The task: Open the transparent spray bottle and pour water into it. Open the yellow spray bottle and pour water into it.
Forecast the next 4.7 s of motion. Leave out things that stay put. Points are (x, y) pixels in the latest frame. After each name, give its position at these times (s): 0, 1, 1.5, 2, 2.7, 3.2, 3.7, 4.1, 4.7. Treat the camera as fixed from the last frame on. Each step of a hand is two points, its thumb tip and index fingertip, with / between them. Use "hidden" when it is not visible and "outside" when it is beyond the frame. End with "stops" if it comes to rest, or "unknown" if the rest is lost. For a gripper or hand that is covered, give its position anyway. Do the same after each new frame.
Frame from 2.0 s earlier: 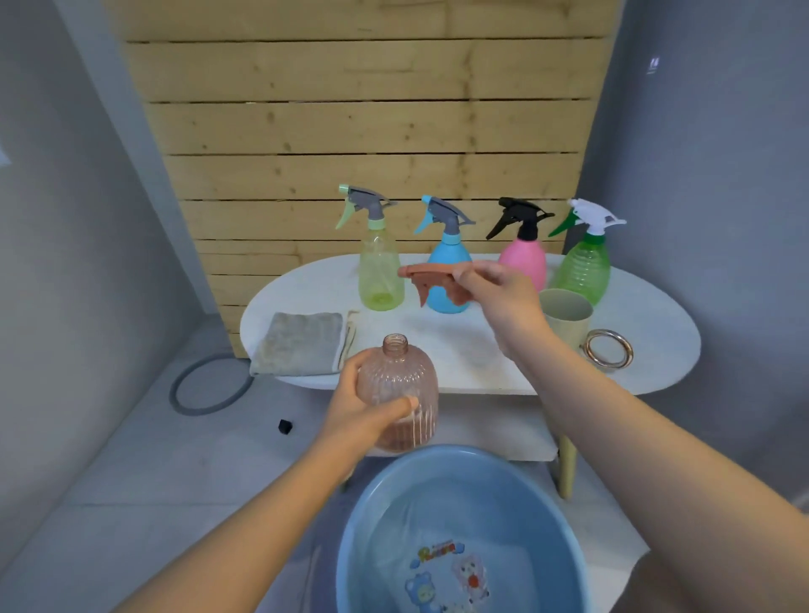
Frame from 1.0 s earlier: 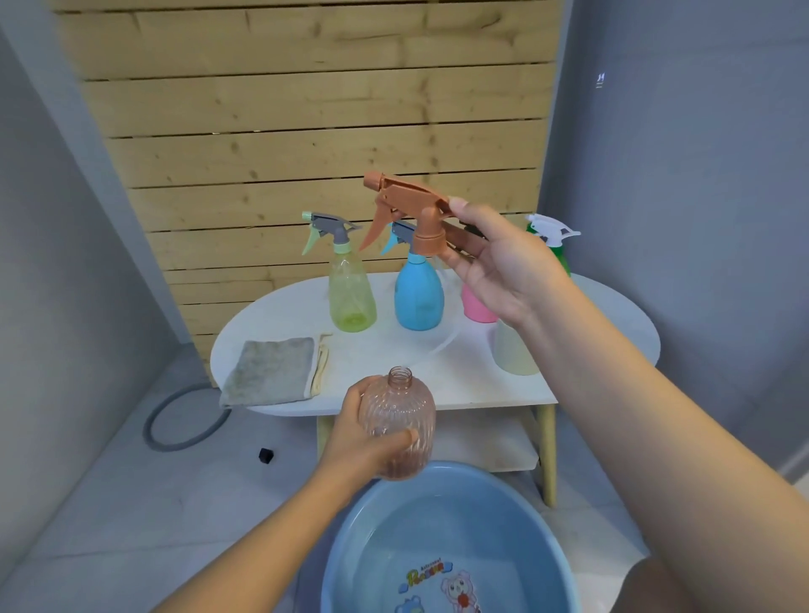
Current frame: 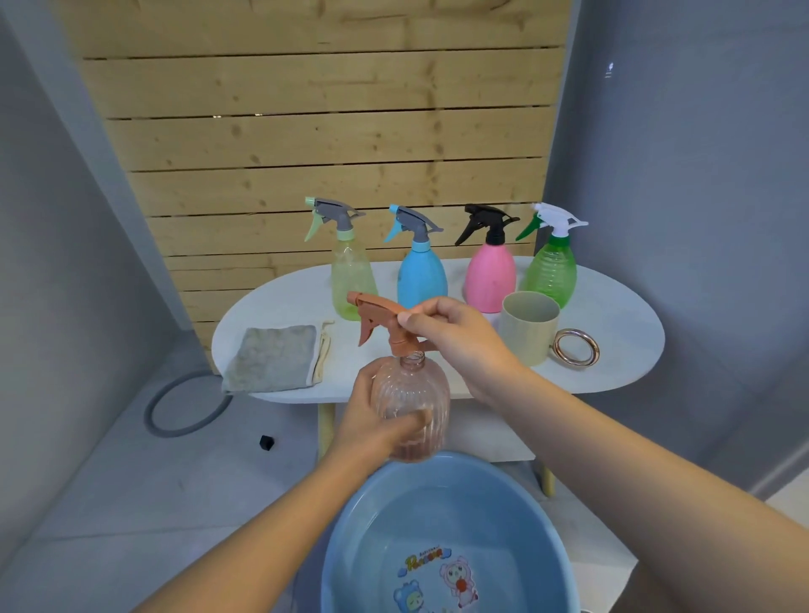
transparent pinkish ribbed bottle: (411, 406) (414, 380) (414, 386) (415, 381) (415, 381) (406, 360) (303, 326) (279, 294) (281, 290)
orange spray head: (387, 320) (395, 288) (405, 298) (408, 292) (410, 290) (404, 279) (276, 257) (257, 238) (258, 237)
left hand: (427, 419)/(401, 362) (443, 394)/(403, 333) (439, 401)/(404, 338) (442, 392)/(407, 337) (446, 389)/(406, 335) (439, 362)/(388, 316) (329, 315)/(280, 294) (301, 285)/(260, 268) (304, 288)/(253, 271)
right hand: (398, 314)/(407, 320) (406, 318)/(390, 301) (404, 339)/(403, 316) (397, 335)/(403, 313) (404, 331)/(399, 320) (399, 317)/(395, 300) (337, 318)/(327, 299) (300, 299)/(305, 274) (298, 299)/(296, 280)

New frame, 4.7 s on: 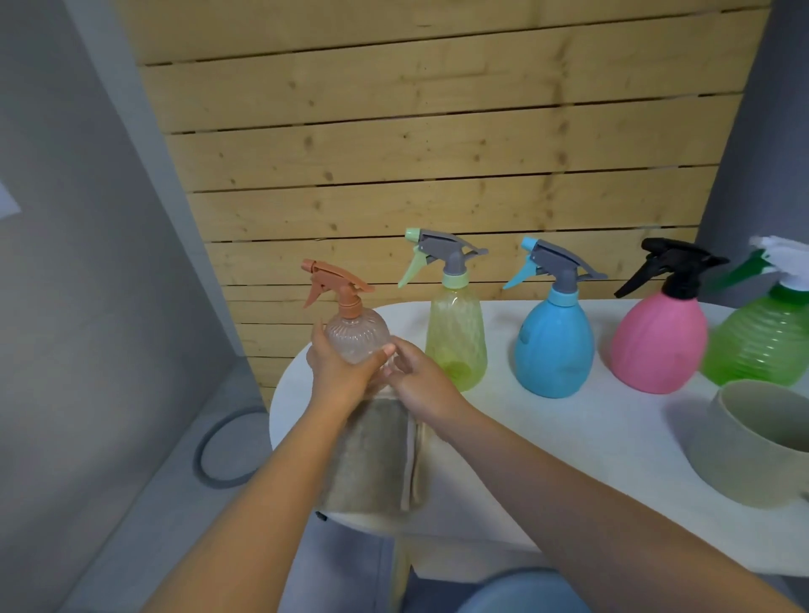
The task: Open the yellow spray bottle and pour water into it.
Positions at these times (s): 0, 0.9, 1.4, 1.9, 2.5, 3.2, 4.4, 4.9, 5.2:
translucent yellow-green bottle: (456, 339) (479, 394) outside outside outside (529, 601) outside outside outside
gray and light green spray head: (444, 252) (459, 262) (671, 474) (702, 515) (680, 539) (659, 520) (621, 432) (592, 457) (595, 446)
left hand: (391, 348)/(324, 319) (520, 360)/(460, 331) outside/(573, 523) outside/(625, 584) outside/(607, 566) outside/(589, 498) outside/(451, 503) outside/(512, 499) outside/(595, 500)
right hand: (384, 368)/(380, 337) (534, 375)/(514, 364) (617, 542)/(635, 532) outside/(653, 541) (762, 578)/(661, 505) (691, 528)/(662, 483) (640, 463)/(657, 468) (641, 510)/(614, 492) (791, 499)/(762, 466)

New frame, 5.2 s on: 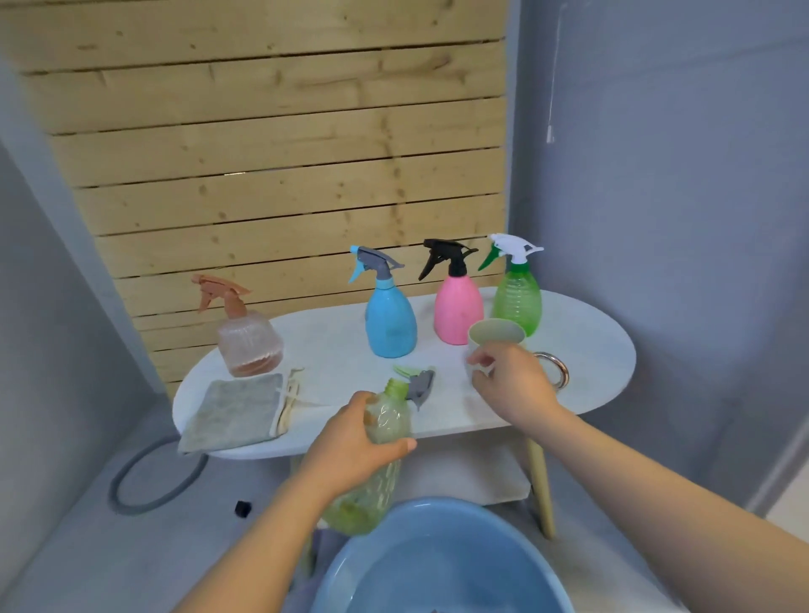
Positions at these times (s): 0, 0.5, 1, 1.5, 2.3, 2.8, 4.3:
translucent yellow-green bottle: (373, 460) (438, 447) (428, 456) (347, 537) (373, 605) (382, 606) (366, 593)
beige mug with gold ring handle: (494, 343) (494, 343) (497, 364) (432, 488) (437, 594) (435, 599) (426, 582)
left hand: (418, 436)/(384, 391) (483, 428)/(446, 380) (466, 450)/(435, 400) (373, 556)/(382, 478) outside/(375, 566) outside/(381, 571) (389, 601)/(361, 561)
right hand: (482, 369)/(475, 356) (546, 361)/(543, 343) (535, 361)/(546, 381) (469, 461)/(489, 478) (439, 565)/(459, 569) (438, 574)/(453, 580) (458, 557)/(476, 567)

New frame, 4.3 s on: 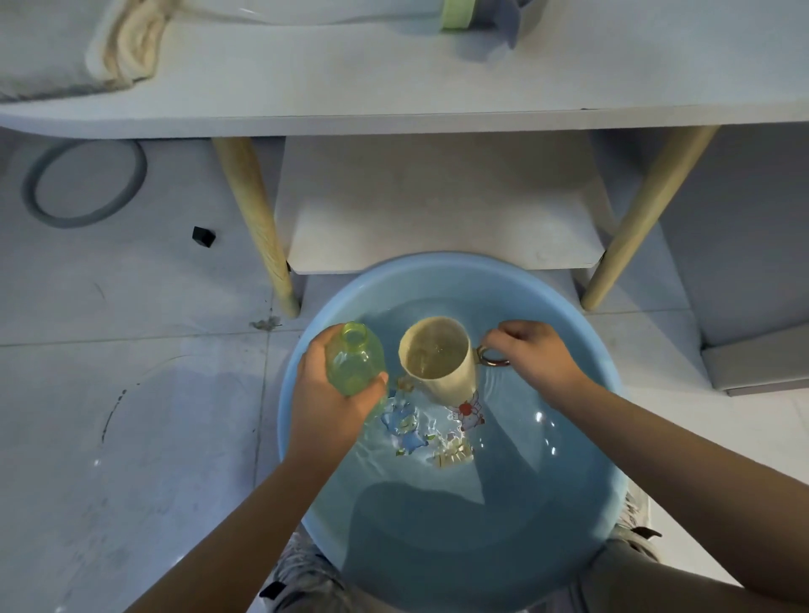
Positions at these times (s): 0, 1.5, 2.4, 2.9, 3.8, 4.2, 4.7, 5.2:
translucent yellow-green bottle: (355, 365) (381, 358) (384, 357) (385, 357) (387, 356) (389, 357) stops
beige mug with gold ring handle: (439, 359) (432, 296) (434, 294) (439, 289) (438, 282) stops
left hand: (386, 376)/(348, 328) (416, 373)/(383, 321) (420, 373)/(385, 322) (423, 372)/(387, 320) (423, 370)/(391, 317) (424, 372)/(393, 318) (422, 375)/(393, 324) (425, 376)/(395, 327)
right hand: (483, 332)/(510, 349) (478, 278)/(503, 299) (480, 271)/(511, 298) (481, 266)/(513, 295) (475, 265)/(507, 290) (470, 267)/(499, 292) (464, 269)/(491, 290) (465, 266)/(490, 290)

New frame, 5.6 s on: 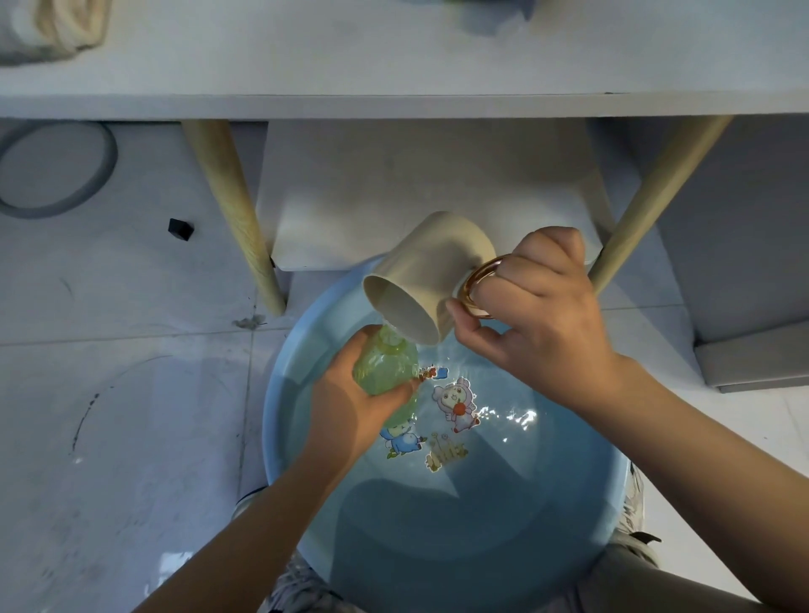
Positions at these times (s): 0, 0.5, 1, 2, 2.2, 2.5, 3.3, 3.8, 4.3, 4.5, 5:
translucent yellow-green bottle: (386, 368) (389, 369) (388, 370) (372, 371) (370, 371) (374, 373) (368, 371) (379, 371) stops
beige mug with gold ring handle: (429, 277) (425, 274) (420, 273) (467, 353) (458, 367) (451, 375) (446, 324) (443, 313) (443, 314) (445, 311) (444, 306)
left hand: (420, 382)/(390, 331) (422, 382)/(390, 332) (421, 379)/(389, 330) (404, 376)/(367, 334) (402, 373)/(360, 331) (405, 375)/(361, 331) (405, 378)/(361, 334) (412, 381)/(374, 334) stops
right hand: (459, 274)/(489, 302) (457, 275)/(489, 303) (454, 277)/(488, 304) (490, 358)/(496, 358) (483, 378)/(487, 368) (452, 350)/(462, 361) (490, 307)/(517, 331) (485, 287)/(533, 315) (481, 292)/(533, 314) (485, 290)/(534, 309) (486, 285)/(529, 307)

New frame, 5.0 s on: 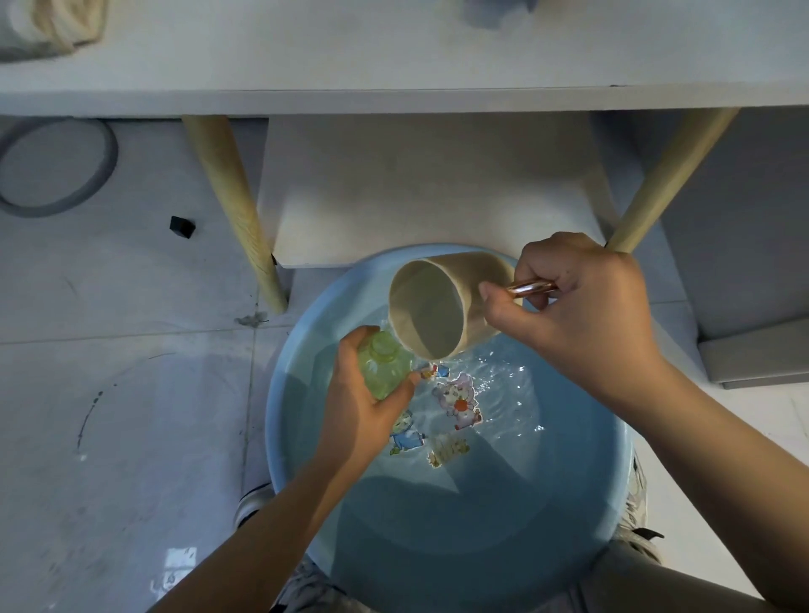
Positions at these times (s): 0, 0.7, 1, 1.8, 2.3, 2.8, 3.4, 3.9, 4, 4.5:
beige mug with gold ring handle: (446, 303) (444, 299) (442, 295) (437, 285) (431, 282) (419, 280) (469, 310) (461, 361) (457, 367) (449, 332)
right hand: (488, 282)/(531, 304) (482, 275)/(526, 301) (476, 277)/(520, 304) (464, 272)/(504, 302) (458, 275)/(492, 305) (446, 285)/(482, 307) (489, 287)/(514, 310) (482, 380)/(483, 380) (471, 380)/(477, 381) (493, 313)/(516, 341)

